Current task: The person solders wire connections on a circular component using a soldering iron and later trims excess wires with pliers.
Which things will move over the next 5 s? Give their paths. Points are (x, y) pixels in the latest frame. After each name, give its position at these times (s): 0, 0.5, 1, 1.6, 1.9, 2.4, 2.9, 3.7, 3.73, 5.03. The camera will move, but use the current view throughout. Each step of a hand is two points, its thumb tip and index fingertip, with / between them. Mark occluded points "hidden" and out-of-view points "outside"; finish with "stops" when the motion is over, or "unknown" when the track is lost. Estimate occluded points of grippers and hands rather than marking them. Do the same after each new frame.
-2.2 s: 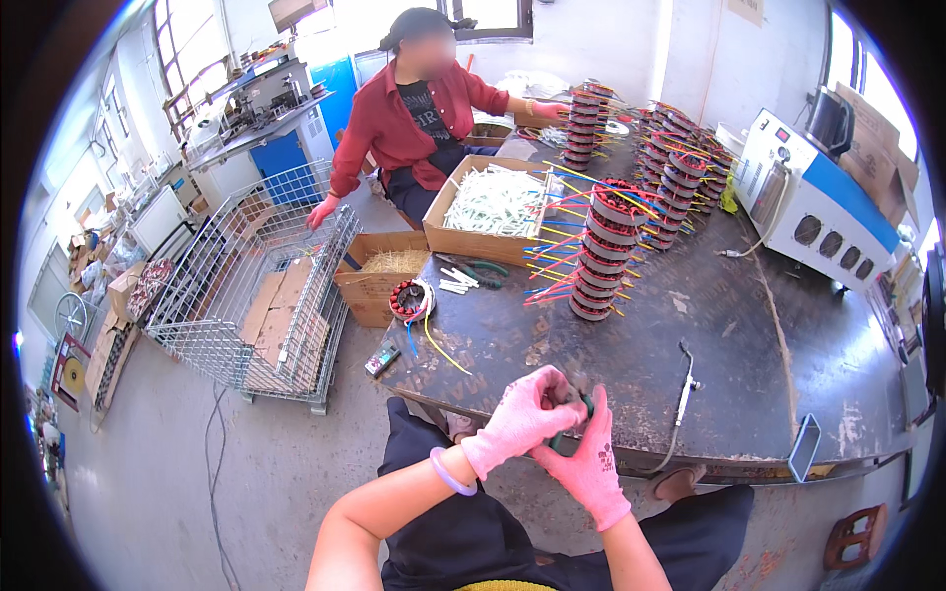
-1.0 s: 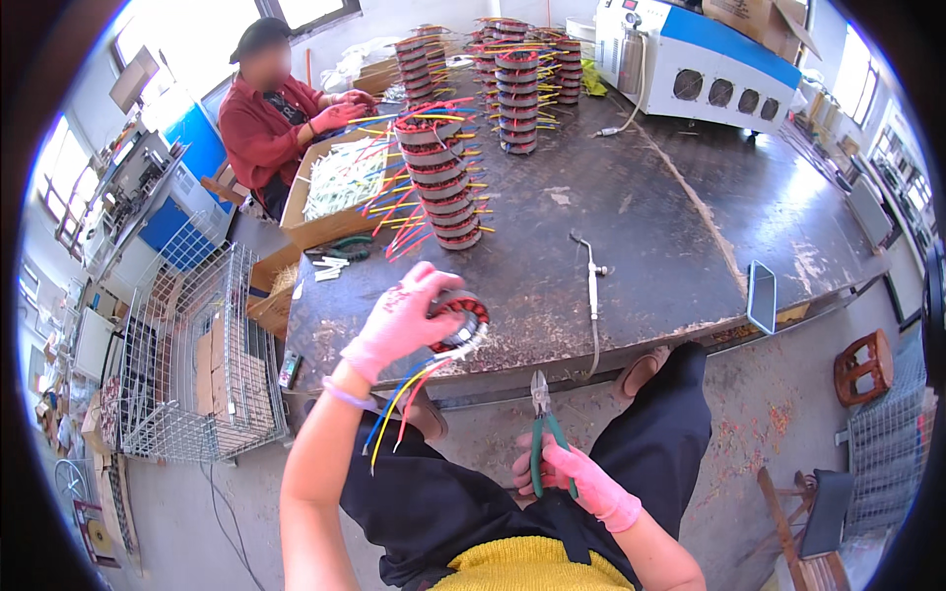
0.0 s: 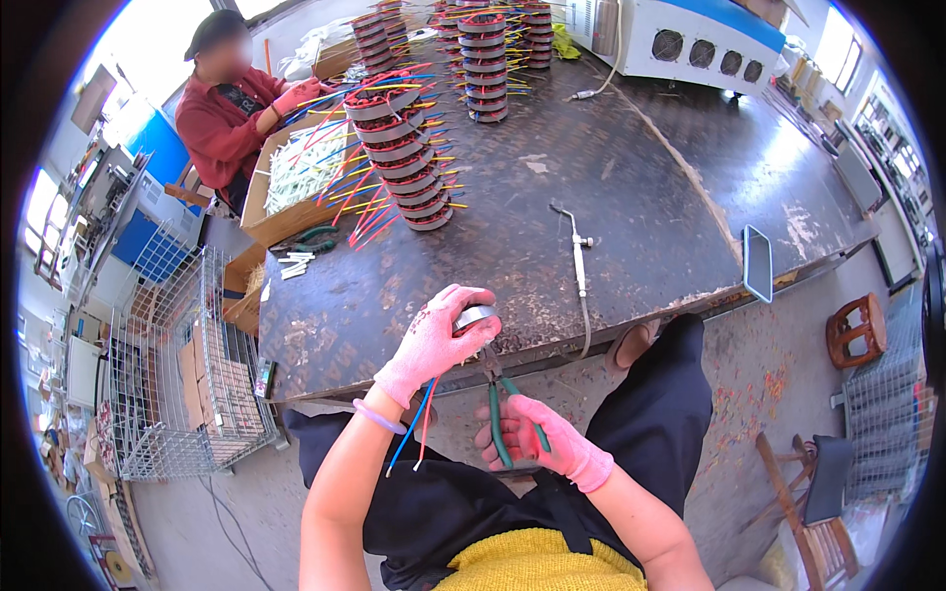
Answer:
green-handled cutting pliers: (501, 393) (509, 403) (496, 397) (486, 408) (467, 412) (475, 427) (530, 460) (628, 253) stops
red coil stator with colored wires: (471, 325) (473, 329) (470, 327) (467, 332) (465, 333) (468, 331) (463, 322) (444, 331) (441, 334) (453, 332)
left hand: (493, 328)/(486, 300) (494, 332)/(489, 305) (492, 332)/(486, 306) (488, 339)/(486, 309) (486, 339)/(486, 309) (488, 337)/(487, 310) (483, 306)/(486, 285) (444, 305)/(446, 299) (439, 306)/(441, 301) (453, 306)/(460, 300)
right hand: (514, 394)/(477, 414) (522, 392)/(478, 418) (524, 388)/(464, 417) (521, 394)/(469, 422) (513, 393)/(454, 421) (519, 404)/(475, 440) (553, 447)/(548, 457) (536, 350)/(537, 316) (513, 364)/(512, 328) (469, 370)/(473, 340)

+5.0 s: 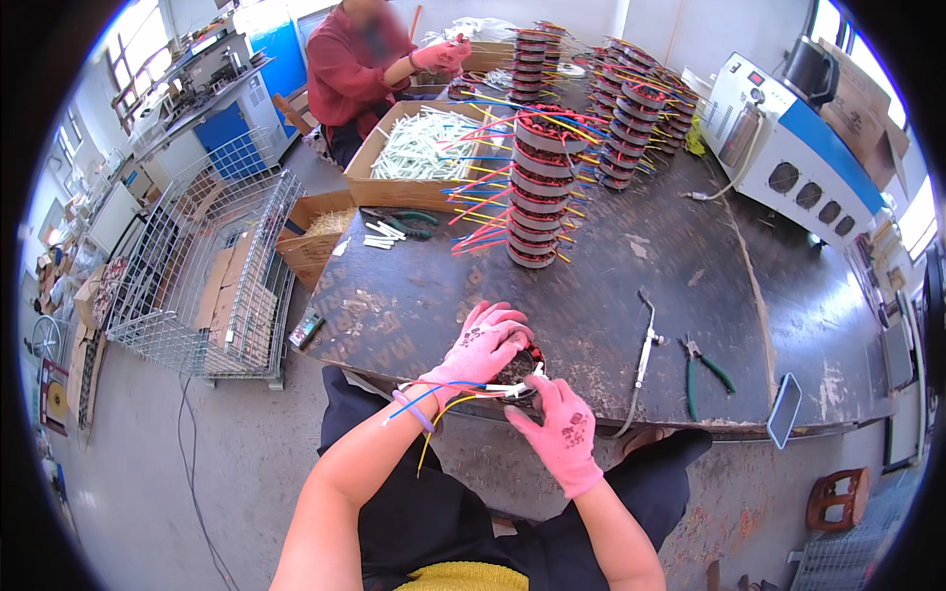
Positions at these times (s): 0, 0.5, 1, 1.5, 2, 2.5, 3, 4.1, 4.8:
right hand: (512, 411)/(528, 385) (532, 436)/(539, 426) (525, 457)/(530, 445) (524, 459)/(530, 447) (527, 460)/(532, 444) (524, 452)/(537, 448) (495, 405)/(505, 380) (521, 413)/(516, 393) (523, 415)/(521, 399)

